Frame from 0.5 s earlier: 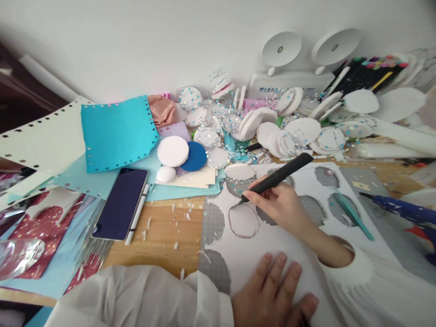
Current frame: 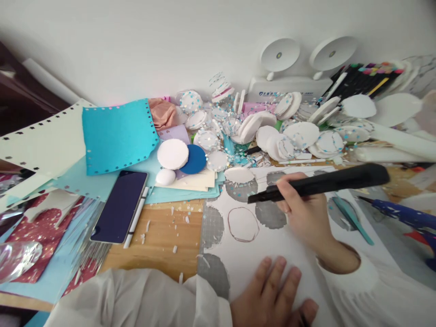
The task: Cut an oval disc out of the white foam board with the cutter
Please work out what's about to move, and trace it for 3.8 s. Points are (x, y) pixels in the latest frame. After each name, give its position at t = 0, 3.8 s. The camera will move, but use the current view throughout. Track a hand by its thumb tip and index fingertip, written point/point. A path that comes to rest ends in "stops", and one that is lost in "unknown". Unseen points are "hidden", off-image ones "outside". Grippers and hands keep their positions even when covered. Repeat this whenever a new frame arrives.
black utility cutter: (317, 184) (295, 231)
right hand: (280, 183)/(281, 187) (244, 215)/(259, 224)

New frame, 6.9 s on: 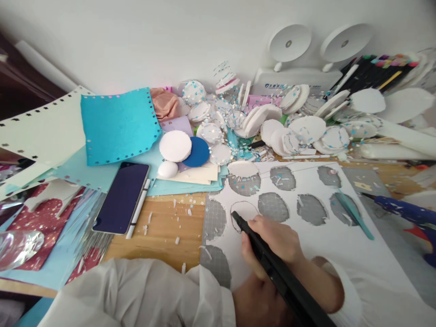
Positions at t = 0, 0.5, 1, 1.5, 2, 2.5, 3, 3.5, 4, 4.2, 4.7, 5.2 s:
black utility cutter: (281, 274) (277, 277) (319, 273) (372, 226) (380, 219) (359, 208) (319, 227) (309, 229) (315, 237) (318, 238) (321, 239) (379, 240)
white foam board with oval holes: (300, 242) (300, 242) (300, 242) (300, 242) (300, 242) (293, 262) (286, 250) stops
right hand: (248, 234)/(249, 242) (248, 241)/(259, 258) (266, 236)/(266, 236) (313, 199)/(317, 200) (331, 201)/(328, 203) (311, 190)/(292, 183) (269, 202)/(269, 199) (258, 203)/(259, 200) (260, 209)/(261, 206) (261, 209)/(262, 207) (263, 209)/(263, 208) (301, 200)/(302, 197)

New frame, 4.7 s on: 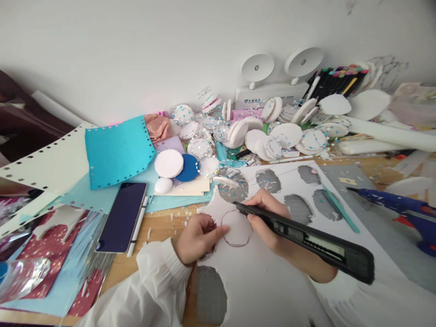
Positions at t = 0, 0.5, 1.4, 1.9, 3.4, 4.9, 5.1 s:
black utility cutter: (302, 236) (346, 230) (337, 217) hidden (350, 257) (350, 256) (338, 250)
white foam board with oval holes: (275, 256) (276, 254) (282, 248) (281, 250) (281, 255) stops
left hand: (235, 226)/(213, 243) (234, 229)/(210, 239) (240, 221)/(230, 226) (236, 222)/(213, 238) (237, 224)/(208, 234) (241, 223)/(216, 234) (241, 222)/(215, 234)
right hand: (250, 214)/(250, 213) (281, 202)/(281, 199) (281, 204)/(278, 199) unknown

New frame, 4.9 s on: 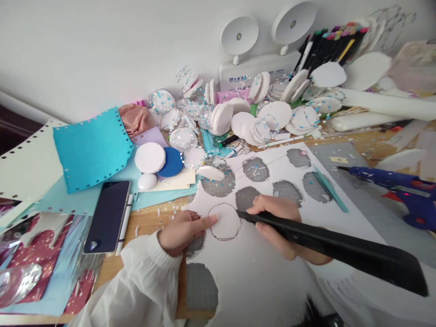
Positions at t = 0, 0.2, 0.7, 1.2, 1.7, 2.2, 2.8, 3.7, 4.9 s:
black utility cutter: (330, 243) (319, 238) (343, 214) (323, 197) (329, 203) (331, 203) (338, 204) (325, 203) (290, 285)
white foam board with oval holes: (266, 245) (267, 246) (268, 243) (269, 243) (267, 240) (267, 240) (270, 258) (267, 257) (261, 239)
left hand: (223, 217)/(200, 229) (223, 216)/(199, 229) (222, 217)/(203, 230) (221, 222)/(197, 232) (218, 212)/(201, 224) (210, 204)/(212, 207) (205, 239)/(203, 233) (215, 252)/(209, 223) (214, 240)/(211, 218)
right hand: (260, 221)/(253, 222) (258, 217)/(253, 221) (268, 212)/(264, 213) (275, 201)/(270, 199) (275, 200)/(270, 197) (278, 197)/(273, 196) (280, 198)/(276, 196) (271, 196)/(267, 193) (242, 250)/(229, 248)

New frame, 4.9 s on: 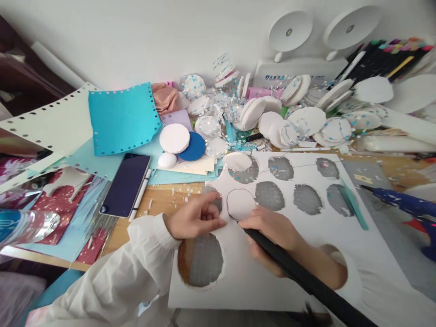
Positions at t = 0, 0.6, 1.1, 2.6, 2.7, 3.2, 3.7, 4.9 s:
black utility cutter: (303, 277) (314, 274) (311, 274) (317, 276) (319, 272) (325, 261) (352, 242) (339, 253)
right hand: (253, 239)/(244, 233) (254, 236)/(245, 231) (252, 236)/(241, 233) (253, 237)/(245, 234) (254, 238)/(246, 235) (259, 236)/(250, 238) (275, 227)/(264, 227) (267, 235)/(256, 235)

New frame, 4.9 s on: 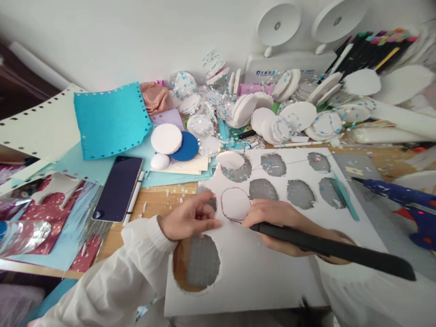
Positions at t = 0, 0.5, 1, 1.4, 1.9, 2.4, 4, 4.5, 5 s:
black utility cutter: (330, 248) (329, 209) (319, 204) (352, 201) (347, 202) (343, 212) (330, 229) (329, 230) (337, 231)
white foam board with oval holes: (269, 232) (266, 238) (266, 241) (276, 238) (274, 234) stops
left hand: (222, 226)/(218, 205) (225, 208)/(213, 216) (224, 208)/(210, 218) (205, 203)/(205, 205) (244, 228)/(242, 199) (247, 229)/(248, 202) (249, 238)/(240, 186) stops
right hand: (262, 234)/(250, 235) (272, 196)/(268, 194) (269, 195)/(266, 190) (294, 188)/(291, 183) (290, 190)/(289, 186) (283, 195)/(278, 193) (269, 206)/(268, 205) (264, 205)/(262, 207) (265, 208)/(265, 212)

